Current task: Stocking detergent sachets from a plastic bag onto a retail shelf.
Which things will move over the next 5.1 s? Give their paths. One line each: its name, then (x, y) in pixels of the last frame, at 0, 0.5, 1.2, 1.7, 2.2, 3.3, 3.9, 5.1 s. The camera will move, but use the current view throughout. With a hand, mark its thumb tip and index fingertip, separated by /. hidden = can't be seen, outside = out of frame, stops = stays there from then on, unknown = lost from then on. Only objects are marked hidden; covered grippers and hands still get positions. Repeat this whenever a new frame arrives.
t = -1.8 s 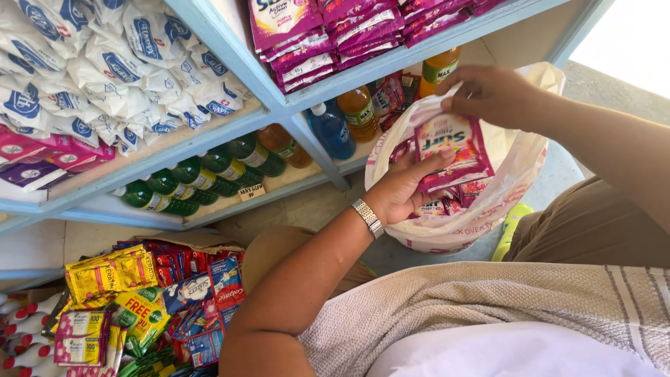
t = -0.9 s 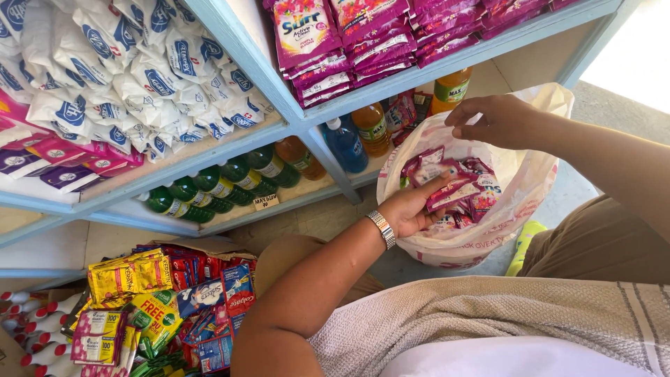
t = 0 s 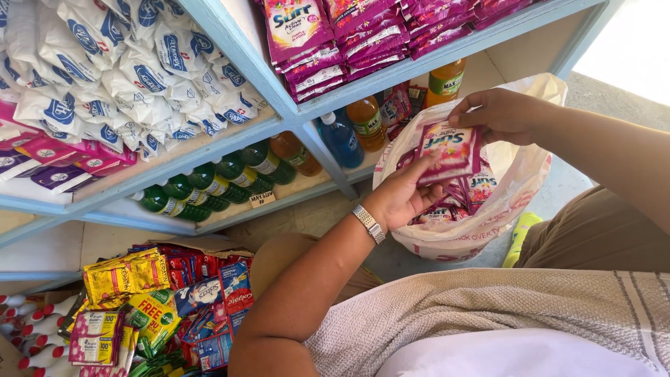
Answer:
purple Surf detergent sachet pack: (448, 151) (452, 138) (424, 94) (455, 173) (450, 163) (454, 123) (452, 162) outside
left hand: (435, 159)/(440, 157) (432, 158)/(440, 153) (394, 116)/(387, 90) (441, 157)/(439, 124) (429, 147)/(426, 114) (416, 135)/(423, 129) (456, 170)/(443, 116) (318, 52)/(297, 30)
right hand: (453, 121)/(452, 123) (471, 104)/(459, 97) (484, 72)/(469, 34) (479, 171)/(465, 116) (464, 169)/(458, 155) (487, 109)/(474, 96) (470, 165)/(454, 138) outside

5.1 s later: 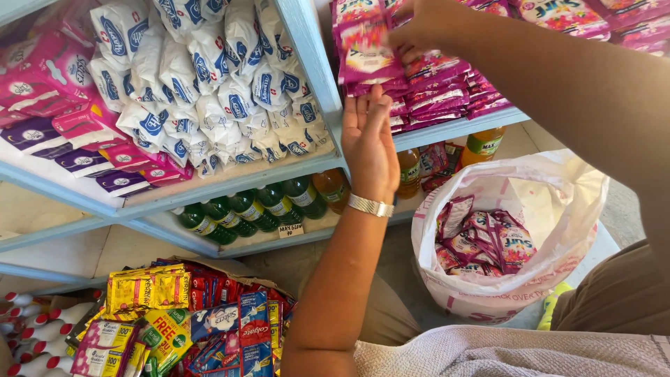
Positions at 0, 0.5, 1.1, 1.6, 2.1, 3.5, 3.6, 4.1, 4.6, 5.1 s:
purple Surf detergent sachet pack: (370, 54) (362, 61) (381, 63) (404, 67) stops
purple Surf detergent sachet pack: hidden hidden hidden hidden hidden hidden hidden (465, 231) (474, 174) (495, 168)
white plastic bag of sachets: (502, 236) (502, 236) (502, 236) (490, 238) (523, 207) (511, 178) (516, 179) (526, 207) stops
left hand: (384, 101)/(364, 79) (407, 122)/(358, 90) (432, 183)/(434, 167) (468, 311)/(466, 302) (461, 190)/(463, 182) (458, 180)/(462, 172) (458, 183)/(460, 175) (449, 212)/(473, 177) (466, 187)/(465, 170) (487, 168)/(480, 158)
right hand: (379, 34)/(380, 33) (352, 72)/(339, 53) (474, 213)/(444, 201) (510, 300)/(522, 301) (490, 249)/(469, 239) (465, 280)/(466, 280) (466, 273)/(466, 274) (486, 228)/(474, 223) (504, 181)/(495, 162) (511, 171)/(508, 161)

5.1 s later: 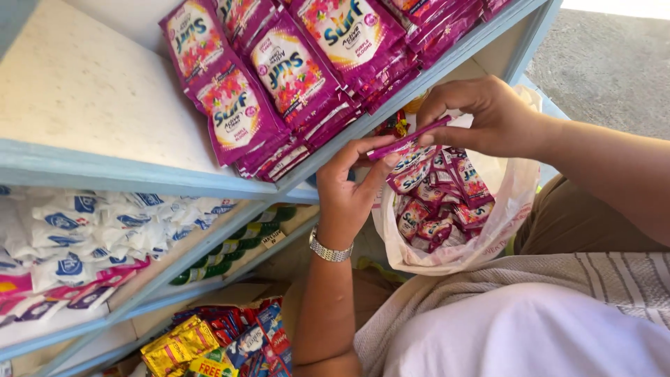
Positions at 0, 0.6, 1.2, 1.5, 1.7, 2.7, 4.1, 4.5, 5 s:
purple Surf detergent sachet pack: (408, 150) (412, 154) (425, 140) (436, 169) (427, 173) (398, 150) (417, 160) (419, 162) (444, 157)
left hand: (398, 157)/(390, 142) (419, 186)/(400, 139) (434, 192)/(434, 176) (403, 165)/(429, 165) (380, 155)/(417, 152) (401, 170)/(403, 152) (422, 171)/(416, 149) (424, 171)/(423, 153) (452, 185)/(444, 154)
right hand: (427, 147)/(422, 134) (423, 161)/(410, 146) (425, 148)/(408, 122) (429, 148)/(409, 123) (434, 166)/(405, 149) (423, 163)/(406, 93) (434, 163)/(425, 136) (428, 169)/(421, 144) (437, 119)/(438, 118)

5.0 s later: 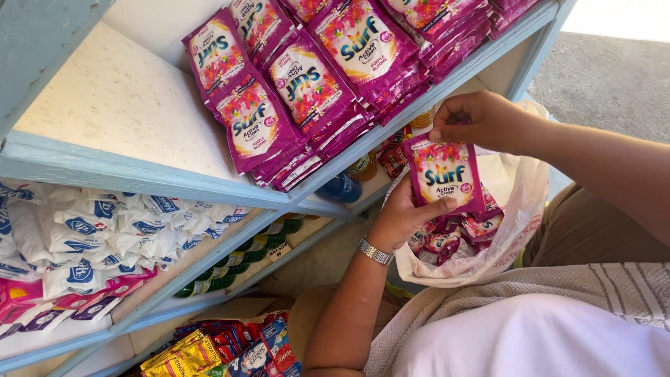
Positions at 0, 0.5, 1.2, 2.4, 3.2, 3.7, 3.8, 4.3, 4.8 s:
purple Surf detergent sachet pack: (444, 175) (454, 167) (475, 141) (461, 115) (308, 62) (310, 50) (307, 56) (289, 66) (289, 66)
left hand: (452, 201)/(444, 172) (443, 189)/(450, 174) (468, 188)/(462, 174) (454, 157)/(452, 146) (344, 148)/(327, 115) (387, 135)/(326, 86) (370, 130)/(304, 93) (325, 157)/(329, 143) (324, 163)/(338, 171)
right hand: (437, 138)/(438, 137) (445, 138)/(450, 148) (480, 93)/(480, 88) (465, 56)/(465, 39) (322, 10)/outside (314, 23)/outside (313, 31)/outside (315, 87)/(288, 63) (363, 158)/(349, 148)

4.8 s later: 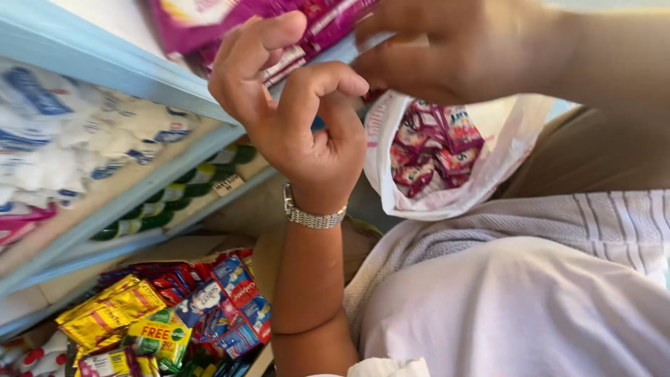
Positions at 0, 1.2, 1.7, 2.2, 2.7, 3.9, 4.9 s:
purple Surf detergent sachet pack: hidden hidden hidden (459, 153) (431, 104) (446, 118) (442, 74)
white plastic bag of sachets: (450, 147) (437, 122) (452, 129) (489, 149) stops
left hand: (327, 74)/(351, 84) (399, 117)/(413, 107) (397, 121)/(417, 109) (448, 162)/(442, 136) (426, 119)/(427, 108) (422, 114)/(417, 103) (448, 136)/(431, 89)
right hand: (376, 74)/(359, 57) (424, 146)/(422, 144) (425, 143)/(419, 139) (458, 132)/(447, 131) (468, 106)/(451, 86) (451, 141)/(412, 96) (462, 91)/(444, 65)

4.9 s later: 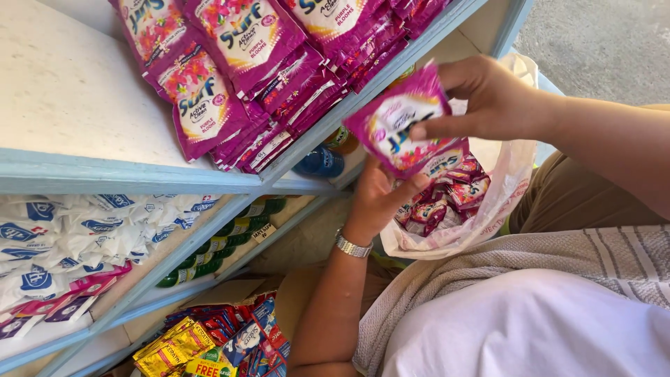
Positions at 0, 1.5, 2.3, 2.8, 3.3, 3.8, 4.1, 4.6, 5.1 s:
purple Surf detergent sachet pack: (406, 126) (418, 153) (404, 140) (427, 151) (482, 135) (446, 100) outside outside outside
left hand: (421, 177)/(406, 135) (363, 148)/(418, 132) (407, 158)/(401, 134) (425, 160)/(418, 136) (473, 171)/(464, 125) (435, 161)/(407, 75) (334, 48)/outside outside outside
right hand: (421, 141)/(403, 121) (440, 158)/(413, 149) (417, 151)/(393, 108) (436, 132)/(429, 137) (506, 131)/(489, 120) (483, 111)/(454, 83) outside outside outside

